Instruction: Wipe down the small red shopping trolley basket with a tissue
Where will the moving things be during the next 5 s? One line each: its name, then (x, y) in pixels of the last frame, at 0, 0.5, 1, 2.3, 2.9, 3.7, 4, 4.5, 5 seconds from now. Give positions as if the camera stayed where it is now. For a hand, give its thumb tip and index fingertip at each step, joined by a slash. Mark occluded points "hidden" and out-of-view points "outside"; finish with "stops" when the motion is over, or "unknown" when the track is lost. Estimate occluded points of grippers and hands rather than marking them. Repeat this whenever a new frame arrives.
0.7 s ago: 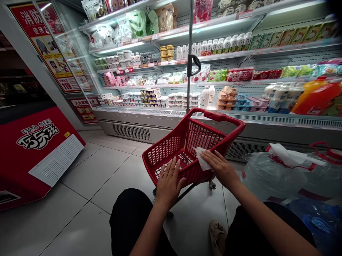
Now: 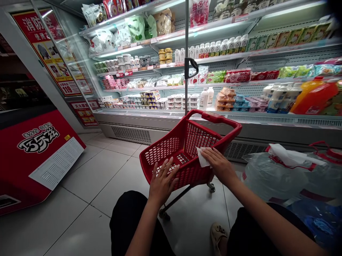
small red shopping trolley: (188, 153) (186, 153) (185, 154) (188, 152) (188, 149) (188, 148) (187, 147) (184, 146) (182, 147)
white tissue: (204, 156) (212, 151) (214, 149) (205, 154) (189, 162) (182, 170) (191, 159) (184, 175) (193, 175)
left hand: (175, 177)/(181, 164) (192, 174)/(189, 158) (192, 175)/(189, 159) (185, 177)/(184, 161) (174, 177)/(175, 161) (176, 179)/(174, 160) (171, 178)/(173, 165) (181, 180)/(182, 163) (178, 177)/(181, 164)
right hand: (211, 161)/(201, 151) (223, 156)/(210, 146) (226, 153)/(212, 146) (215, 161)/(202, 151) (200, 168)/(187, 159) (192, 175)/(178, 167) (199, 164)/(188, 155) (196, 181)/(180, 172) (202, 183)/(189, 170)

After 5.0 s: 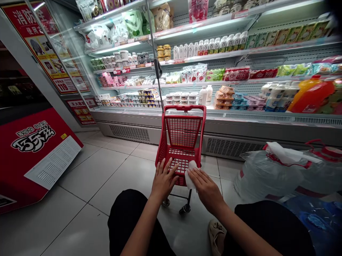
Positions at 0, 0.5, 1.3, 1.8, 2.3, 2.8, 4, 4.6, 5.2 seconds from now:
white tissue: (191, 174) (196, 173) (195, 171) (210, 170) (205, 174) (200, 179) (200, 177) (185, 161) (172, 152)
left hand: (177, 176)/(179, 163) (176, 179)/(181, 164) (189, 183)/(192, 167) (187, 179)/(196, 165) (194, 181)/(198, 163) (204, 181)/(215, 171) (197, 181)/(213, 174) (183, 166)/(191, 155) (171, 157)/(178, 147)
right hand: (200, 182)/(188, 169) (208, 184)/(195, 173) (204, 186)/(195, 172) (219, 186)/(211, 170) (210, 186)/(205, 170) (213, 194)/(200, 182) (212, 187)/(208, 171) (201, 178)/(203, 164) (205, 183)/(202, 168)

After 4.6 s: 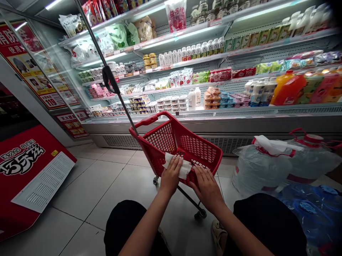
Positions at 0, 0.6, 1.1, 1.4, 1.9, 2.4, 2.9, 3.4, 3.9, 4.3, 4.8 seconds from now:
small red shopping trolley: (176, 150) (177, 150) (177, 153) (177, 154) (178, 154) (177, 153) (175, 153) (172, 150) (170, 152) (170, 151) (169, 148)
white tissue: (177, 166) (165, 158) (172, 164) (153, 157) (145, 150) (152, 153) (169, 163) (174, 168) (160, 164) (170, 178) (166, 174)
left hand: (176, 171)/(183, 158) (164, 163)/(170, 152) (171, 171)/(178, 157) (152, 163)/(158, 150) (143, 156)/(150, 146) (148, 159)/(156, 149) (168, 171)/(174, 158) (174, 176)/(180, 160) (160, 170)/(168, 160) (172, 183)/(180, 172) (168, 182)/(175, 167)
right hand: (194, 181)/(194, 166) (199, 185)/(193, 171) (195, 183)/(196, 165) (198, 182)/(197, 166) (198, 185)/(196, 168) (200, 186)/(195, 169) (196, 187)/(193, 169) (192, 187)/(192, 167) (184, 194)/(179, 174) (184, 189)/(184, 168) (182, 181)/(186, 161)

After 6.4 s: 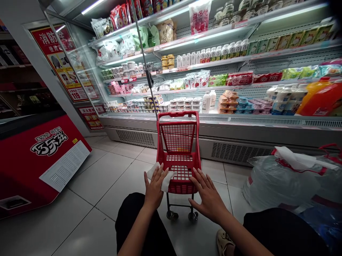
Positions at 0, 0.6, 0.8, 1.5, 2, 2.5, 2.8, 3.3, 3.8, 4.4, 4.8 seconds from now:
small red shopping trolley: (178, 152) (182, 154) (184, 153) (186, 149) (190, 151) (191, 154) (190, 154) (182, 157) (184, 157) stops
white tissue: (161, 176) (171, 184) (168, 181) (172, 180) (157, 175) (173, 171) (172, 172) (170, 167) (164, 170) (173, 165) (192, 161)
left hand: (163, 181)/(169, 168) (174, 190)/(180, 174) (170, 186)/(176, 173) (176, 185)/(179, 171) (157, 180)/(164, 168) (175, 176)/(179, 162) (174, 179)/(180, 167) (177, 174)/(177, 160) (159, 179)/(172, 167) (180, 171)/(180, 158) (195, 169)/(202, 155)
right hand: (191, 196)/(189, 176) (188, 216)/(187, 186) (191, 193)/(188, 171) (180, 184)/(182, 164) (195, 170)/(194, 154) (189, 180)/(192, 159) (198, 168)/(196, 154) (182, 172)/(185, 153) (187, 173)/(187, 153) (200, 167)/(200, 148) (204, 168)/(204, 147)

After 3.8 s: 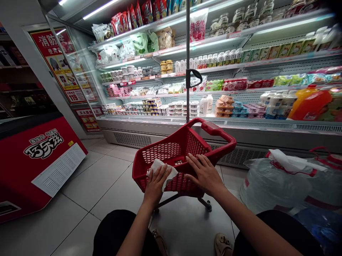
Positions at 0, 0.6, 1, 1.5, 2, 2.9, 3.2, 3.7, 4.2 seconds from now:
small red shopping trolley: (182, 159) (182, 160) (184, 161) (185, 162) (187, 159) (188, 154) (188, 154) (190, 150) (190, 151)
white tissue: (162, 172) (171, 168) (190, 163) (168, 166) (178, 164) (183, 162) (187, 160) (186, 160) (185, 162)
left hand: (158, 182)/(170, 169) (178, 174)/(178, 161) (193, 172)/(200, 158) (172, 173)/(173, 159) (180, 173)/(184, 158) (186, 171)/(188, 157) (192, 169)/(193, 153) (190, 167)/(190, 154) (188, 171)/(190, 155)
right hand: (185, 175)/(185, 156) (198, 169)/(198, 151) (201, 170)/(201, 149) (195, 177)/(193, 156) (198, 176)/(195, 154) (206, 173)/(207, 147) (199, 175)/(200, 150) (204, 175)/(207, 149) (203, 177)/(206, 149)

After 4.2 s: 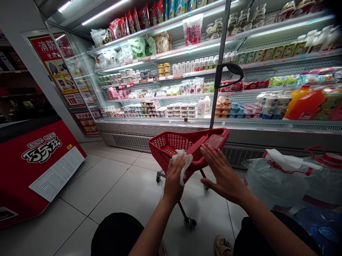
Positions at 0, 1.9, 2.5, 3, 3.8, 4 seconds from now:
small red shopping trolley: (187, 152) (178, 155) (179, 151) stops
white tissue: (182, 164) (186, 149) (199, 144) (185, 145) (205, 139) (198, 141)
right hand: (199, 178)/(202, 150) (178, 174)/(179, 143) (203, 152)/(196, 139) (190, 153)/(181, 142) (209, 147)/(201, 135) (201, 152)/(195, 138)

